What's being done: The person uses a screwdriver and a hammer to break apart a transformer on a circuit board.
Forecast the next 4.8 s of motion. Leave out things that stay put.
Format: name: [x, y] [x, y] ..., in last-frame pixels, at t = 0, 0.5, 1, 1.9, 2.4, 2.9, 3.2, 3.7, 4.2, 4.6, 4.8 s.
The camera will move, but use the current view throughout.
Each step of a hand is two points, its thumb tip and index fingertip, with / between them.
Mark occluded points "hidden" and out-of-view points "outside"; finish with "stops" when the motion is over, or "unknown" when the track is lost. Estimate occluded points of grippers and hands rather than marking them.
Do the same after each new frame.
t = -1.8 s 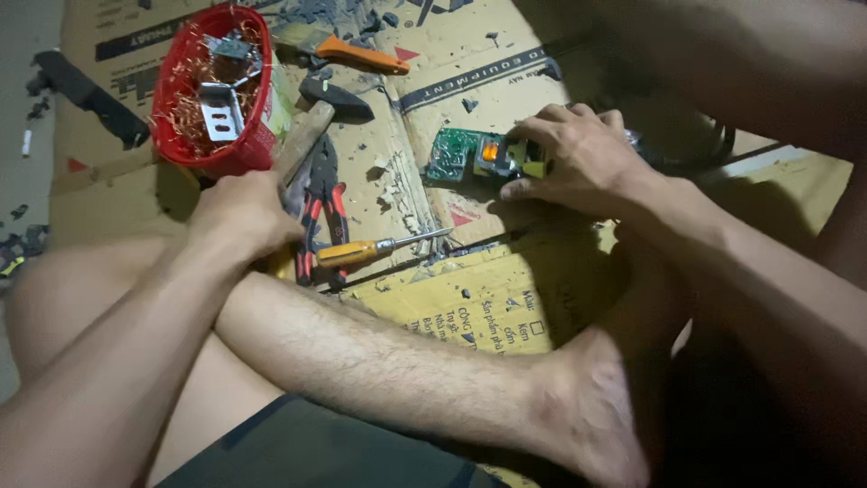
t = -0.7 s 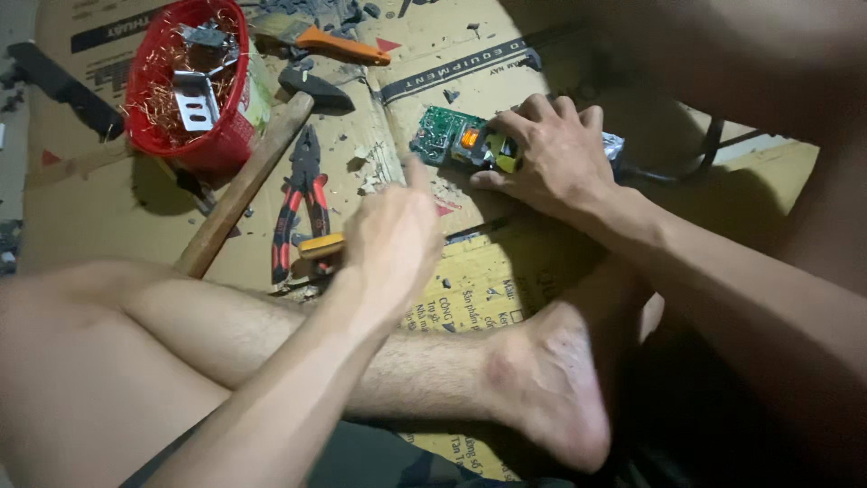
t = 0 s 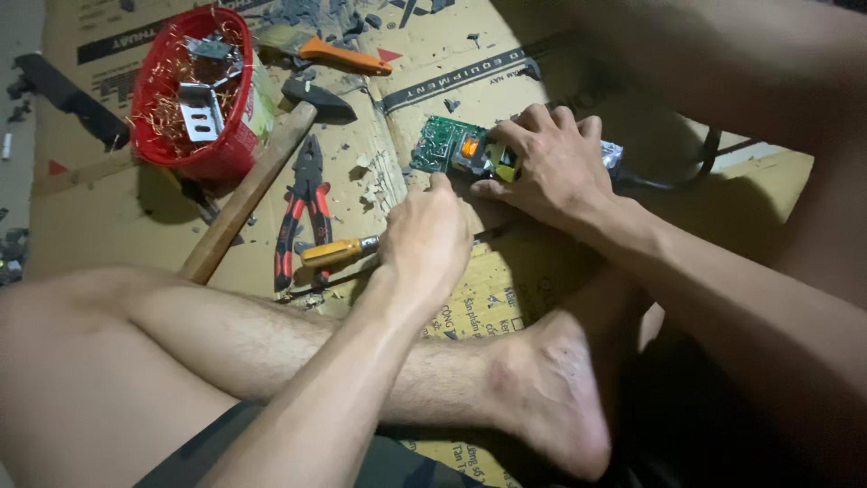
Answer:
left hand: [455, 226]/[439, 200] [425, 241]/[424, 200] [435, 237]/[430, 208] [418, 263]/[434, 213] [415, 266]/[433, 219] [417, 262]/[432, 217] [422, 258]/[431, 220] [432, 252]/[441, 219] [431, 241]/[439, 215] [428, 228]/[437, 208] [429, 231]/[437, 212]

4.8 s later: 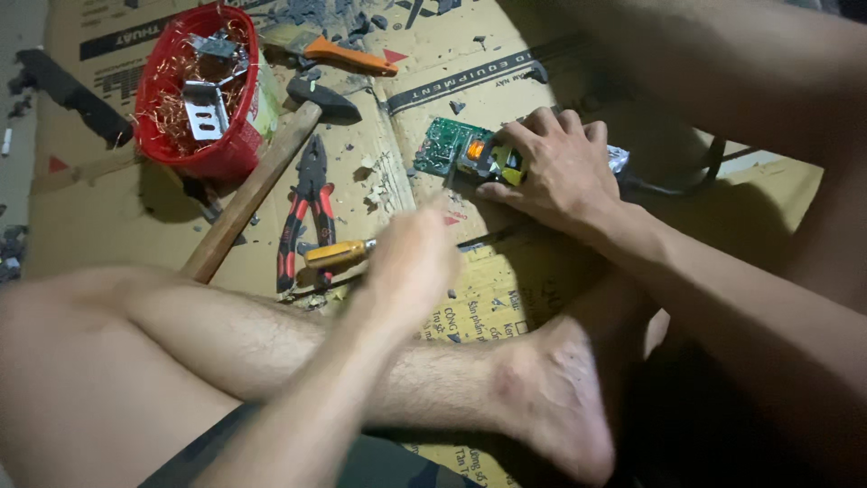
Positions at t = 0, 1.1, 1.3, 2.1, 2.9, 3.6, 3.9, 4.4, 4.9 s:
green circuit board with transformer: [500, 157] [493, 192] [494, 190] [492, 190] [492, 190] [492, 214] [490, 214] [491, 212] [484, 211]
yellow-handled knife: [447, 183] [425, 197] [427, 197] [411, 193] [409, 179] [343, 187] [344, 177] [341, 203] [337, 183]
left hand: [436, 234]/[445, 215] [417, 232]/[424, 217] [418, 242]/[428, 223] [394, 246]/[410, 221] [384, 212]/[405, 205] [394, 198]/[409, 210] [401, 193]/[410, 202] [396, 202]/[389, 215] [395, 191]/[399, 193]
right hand: [488, 197]/[507, 150] [479, 234]/[493, 184] [477, 231]/[492, 185] [482, 232]/[489, 183] [478, 232]/[492, 184] [496, 221]/[483, 206] [486, 243]/[484, 205] stops

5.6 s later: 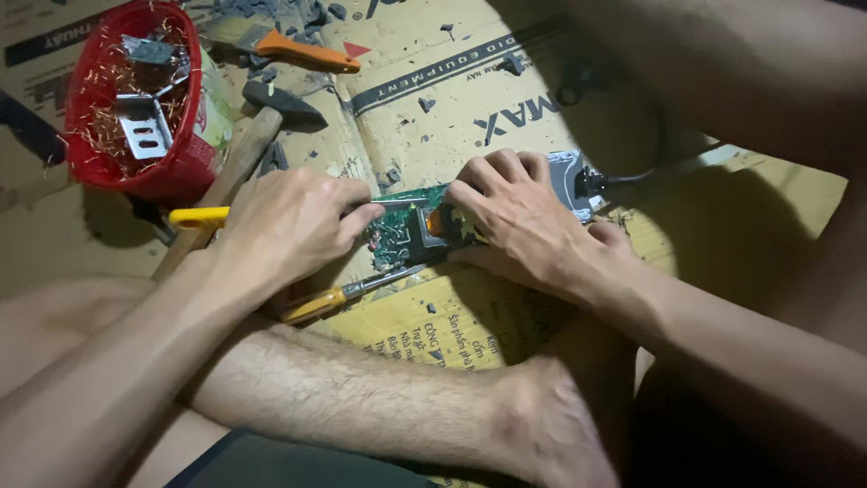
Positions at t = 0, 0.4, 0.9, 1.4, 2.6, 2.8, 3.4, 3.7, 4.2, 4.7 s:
green circuit board with transformer: [461, 220] [460, 219] [462, 218] [464, 218] [473, 210] [476, 209] [472, 174] [482, 178] stops
yellow-handled knife: [298, 209] [299, 214] [254, 254] [280, 236] [273, 197] [272, 215] [284, 212] [283, 199] [286, 180] [286, 180]
orange-handled screwdriver: [349, 291] [349, 291] [349, 291] [349, 291] [349, 291] [349, 291] [349, 291] [349, 291] [393, 295] [360, 237]
strip of yellow-green tape: hidden hidden hidden hidden [475, 211] [475, 211] [475, 211] [475, 211] [475, 211] [455, 196]
left hand: [363, 210]/[365, 222] [364, 215]/[359, 228] [358, 227]/[359, 246] [351, 213]/[341, 240] [395, 191]/[358, 216] [408, 196]/[386, 222] [363, 191]/[350, 215] [349, 220]/[335, 194] [386, 298]/[381, 292] [385, 241]/[381, 235]
right hand: [466, 240]/[458, 217] [468, 232]/[459, 216] [458, 260]/[463, 212] [459, 262]/[460, 214] [441, 265]/[500, 187] [441, 264]/[499, 183] [470, 174]/[518, 163] [484, 237]/[495, 142] [491, 205]/[474, 156] [467, 220]/[481, 219]

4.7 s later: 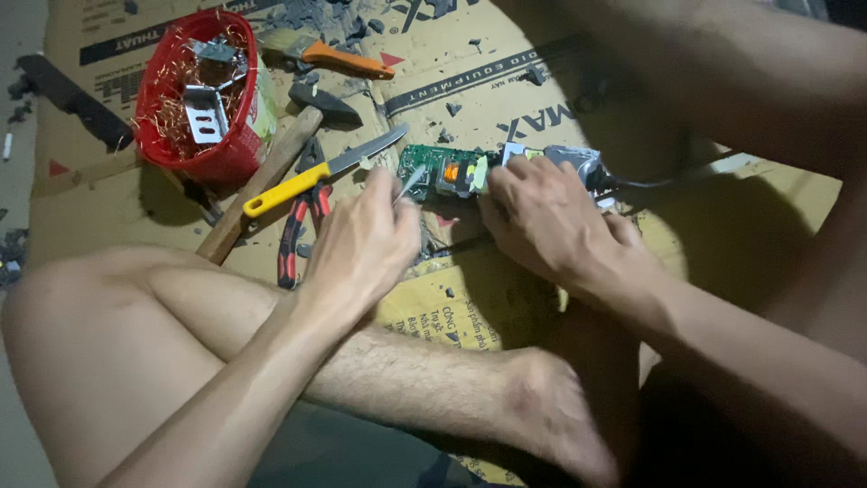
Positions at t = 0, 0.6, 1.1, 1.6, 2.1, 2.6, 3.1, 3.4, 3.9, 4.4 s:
green circuit board with transformer: [499, 176] [501, 177] [498, 174] [496, 179] [501, 182] [497, 182] [494, 187] [493, 177] [492, 173] [501, 194]
orange-handled screwdriver: [401, 194] [466, 187] [466, 185] [446, 185] [442, 176] [453, 208] [456, 218] [389, 234] [354, 213] [325, 193]
strip of yellow-green tape: [480, 179] [476, 184] [475, 183] [475, 205] [481, 213] [470, 248] [459, 281] [412, 218] [407, 192] [393, 191]
left hand: [413, 220]/[409, 218] [469, 217]/[461, 199] [470, 210]/[455, 186] [460, 204]/[454, 182] [462, 192]/[460, 194] [492, 224]/[480, 252] [466, 253]/[466, 265] [408, 252]/[423, 265] [387, 212]/[391, 220] [327, 186]/[349, 202]
right hand: [487, 212]/[500, 213] [487, 211]/[503, 225] [481, 228]/[506, 242] [490, 246]/[501, 256] [483, 237]/[503, 261] [456, 273]/[472, 255] [503, 231]/[505, 153] [494, 225]/[509, 150] [491, 204]/[513, 155] [566, 196]/[532, 156]

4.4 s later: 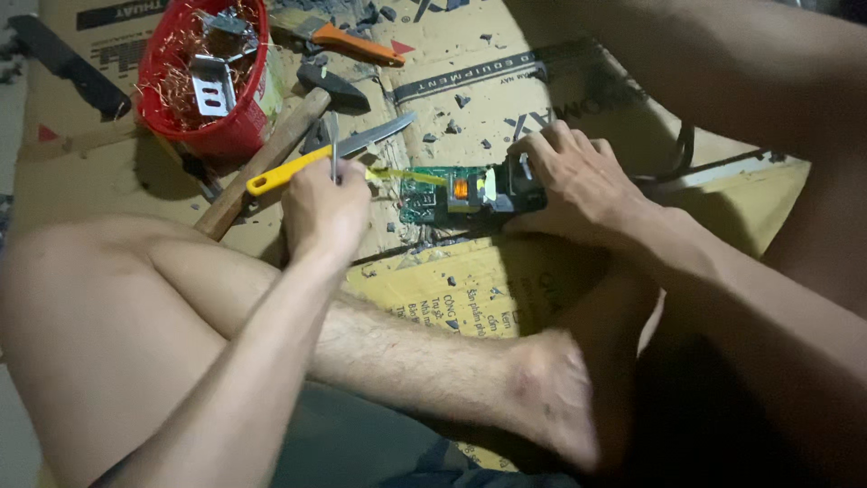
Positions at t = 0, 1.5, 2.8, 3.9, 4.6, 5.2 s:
green circuit board with transformer: [504, 190] [513, 189] [499, 176] [502, 173] [504, 166] [504, 166]
orange-handled screwdriver: [335, 174] [353, 107] [450, 196] hidden [445, 216] [444, 218]
strip of yellow-green tape: [404, 176] outside outside stops
left hand: [337, 166]/[357, 185] [401, 23]/[399, 62] [439, 210]/[439, 212] [485, 238]/[477, 237] [446, 238]/[451, 227] [446, 238]/[452, 225]
right hand: [568, 195]/[537, 153] [504, 236]/[521, 165] [481, 224]/[514, 157] [537, 190]/[535, 156] [528, 88]/[549, 111] [614, 81]/[609, 99]

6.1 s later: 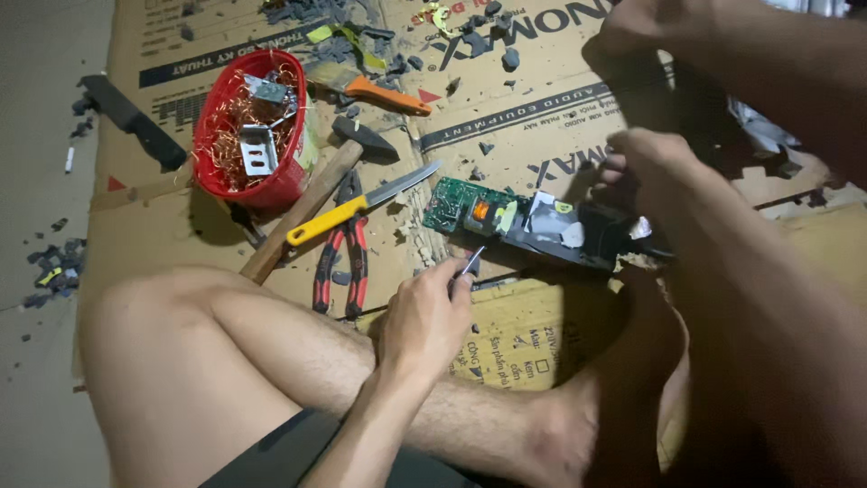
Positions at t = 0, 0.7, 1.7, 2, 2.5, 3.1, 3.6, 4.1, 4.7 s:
green circuit board with transformer: [524, 222] [525, 227] [544, 239] stops
orange-handled screwdriver: [463, 271] [459, 294] hidden hidden [523, 264] [519, 256] hidden hidden hidden
left hand: [464, 290]/[470, 277] [461, 311]/[467, 298] [495, 288]/[489, 284] [506, 259]/[513, 265] [520, 305]/[508, 298] [505, 281]/[506, 293] [507, 256]/[483, 263] [517, 262]/[494, 270] [512, 299]/[515, 295]
right hand: [611, 150]/[605, 155] [547, 269]/[549, 208] [537, 286]/[568, 224] [541, 297]/[568, 236] [537, 285]/[570, 229] [536, 288]/[569, 228] [533, 285]/[566, 229] stops

